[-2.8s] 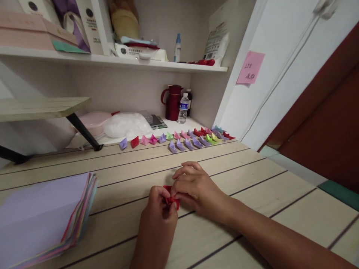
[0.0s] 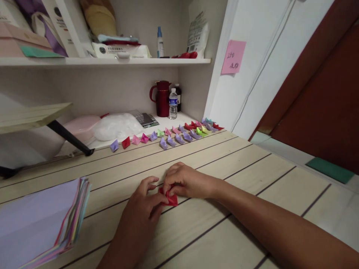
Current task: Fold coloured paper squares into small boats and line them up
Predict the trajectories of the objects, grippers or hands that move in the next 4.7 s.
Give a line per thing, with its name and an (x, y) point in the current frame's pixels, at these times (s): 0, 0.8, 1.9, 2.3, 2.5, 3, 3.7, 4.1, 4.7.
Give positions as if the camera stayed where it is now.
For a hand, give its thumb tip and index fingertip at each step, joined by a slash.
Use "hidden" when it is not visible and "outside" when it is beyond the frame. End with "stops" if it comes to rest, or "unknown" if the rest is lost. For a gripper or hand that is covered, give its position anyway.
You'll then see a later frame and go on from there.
red folded paper: (169, 197) (170, 194) (169, 197) (165, 194) (164, 193) (166, 197) (162, 208) (163, 208) (160, 206)
left hand: (158, 203)/(169, 205) (160, 201)/(170, 202) (159, 206)/(164, 205) (154, 201)/(154, 197) (156, 202)/(158, 194) (156, 204)/(162, 206) (154, 219)/(160, 214) (155, 221)/(158, 210) (156, 220)/(145, 195)
right hand: (169, 195)/(166, 197) (169, 206)/(163, 197) (172, 198)/(165, 200) (172, 194)/(164, 194) (172, 194)/(162, 193) (170, 201)/(158, 195) (162, 205)/(159, 207) (158, 204)/(161, 206) (167, 195)/(154, 180)

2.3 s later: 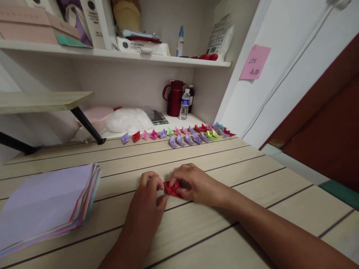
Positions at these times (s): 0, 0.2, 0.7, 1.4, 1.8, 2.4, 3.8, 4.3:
red folded paper: (172, 190) (172, 189) (173, 193) (168, 203) (169, 203) (167, 201) (171, 179) (169, 176)
left hand: (161, 195)/(162, 191) (163, 196)/(166, 188) (162, 198)/(168, 201) (160, 212)/(166, 209) (160, 214)/(164, 204) (163, 213)/(153, 188) (171, 182)/(168, 173) (171, 179)/(169, 180)
right hand: (180, 191)/(172, 189) (179, 191)/(171, 189) (178, 197)/(167, 189) (170, 200)/(167, 201) (166, 198)/(169, 201) (175, 191)/(163, 174) (172, 174)/(174, 173) (170, 178)/(169, 181)

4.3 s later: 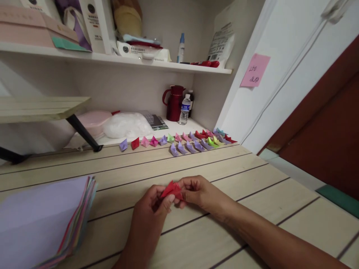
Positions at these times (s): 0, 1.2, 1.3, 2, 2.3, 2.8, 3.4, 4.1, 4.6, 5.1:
red folded paper: (172, 191) (175, 187) (176, 186) (174, 194) (171, 196) (160, 194) (163, 196) (169, 189) (169, 196) (166, 196)
left hand: (175, 195)/(172, 195) (164, 192)/(166, 191) (166, 193)/(168, 192) (173, 194)/(173, 191) (171, 195)/(172, 190) (163, 199)/(165, 191) (164, 199)/(166, 194) (170, 199)/(160, 182) (167, 192)/(166, 197) (168, 193)/(169, 202)
right hand: (174, 196)/(172, 197) (178, 184)/(180, 187) (179, 183)/(181, 187) (177, 190)/(178, 194) (173, 193)/(176, 197) (168, 200)/(168, 193) (169, 207)/(161, 189) (169, 187)/(171, 186) (169, 190)/(167, 177) (166, 200)/(170, 208)

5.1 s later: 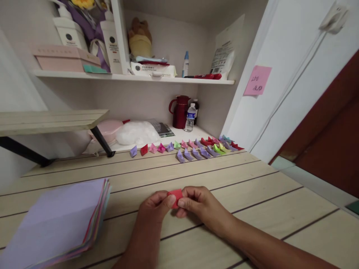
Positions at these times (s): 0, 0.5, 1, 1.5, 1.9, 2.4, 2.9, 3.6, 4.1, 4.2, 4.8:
red folded paper: (176, 198) (174, 188) (178, 201) (185, 186) (182, 188) (183, 186) (176, 197) (173, 194) (176, 195) stops
left hand: (177, 195)/(178, 203) (173, 193)/(176, 187) (175, 201)/(179, 201) (171, 193)/(174, 197) (174, 196)/(178, 198) (175, 195)/(179, 198) (175, 192)/(169, 218) (173, 195)/(169, 209) (175, 194)/(171, 210) (176, 195)/(173, 209) (179, 197)/(176, 208)
right hand: (175, 201)/(179, 209) (173, 191)/(177, 202) (180, 201)/(180, 190) (188, 183)/(189, 192) (186, 184)/(187, 193) (187, 182)/(187, 189) (182, 193)/(179, 198) (185, 200)/(178, 178) (176, 208)/(179, 177) (176, 207)/(178, 178) (180, 209)/(176, 182)

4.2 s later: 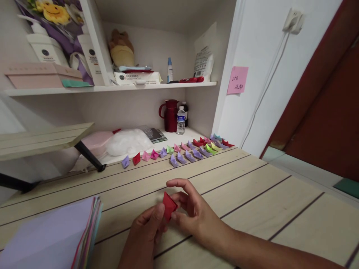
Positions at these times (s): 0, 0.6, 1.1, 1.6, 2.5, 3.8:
left hand: (168, 206)/(167, 222) (170, 208)/(169, 220) (166, 206)/(168, 221) (166, 207)/(165, 227) (170, 208)/(166, 230) (166, 204)/(166, 217)
right hand: (169, 219)/(170, 186) (174, 221)/(167, 193) (169, 222)/(164, 195) (170, 220)/(163, 197) (173, 222)/(163, 199) (174, 207)/(170, 208)

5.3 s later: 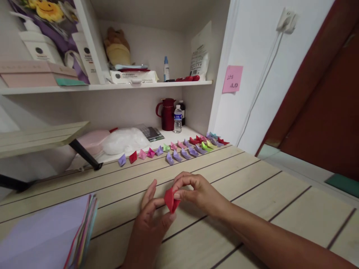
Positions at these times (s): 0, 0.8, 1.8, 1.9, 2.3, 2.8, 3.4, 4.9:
red folded paper: (172, 200) (173, 199) (167, 206) (166, 207) (171, 207) (173, 217) (177, 223) (175, 216)
left hand: (175, 211)/(170, 206) (173, 207)/(172, 215) (166, 204)/(166, 192) (163, 204)/(165, 192) (165, 218)/(170, 197) (170, 224)/(173, 218) (174, 235)/(175, 225) (167, 224)/(171, 224)
right hand: (172, 194)/(172, 194) (173, 194)/(174, 195) (174, 199)/(172, 206) (175, 199)/(172, 206) (173, 199)/(173, 204) (173, 211)/(172, 213) (183, 226)/(172, 211) (176, 187)/(179, 201)

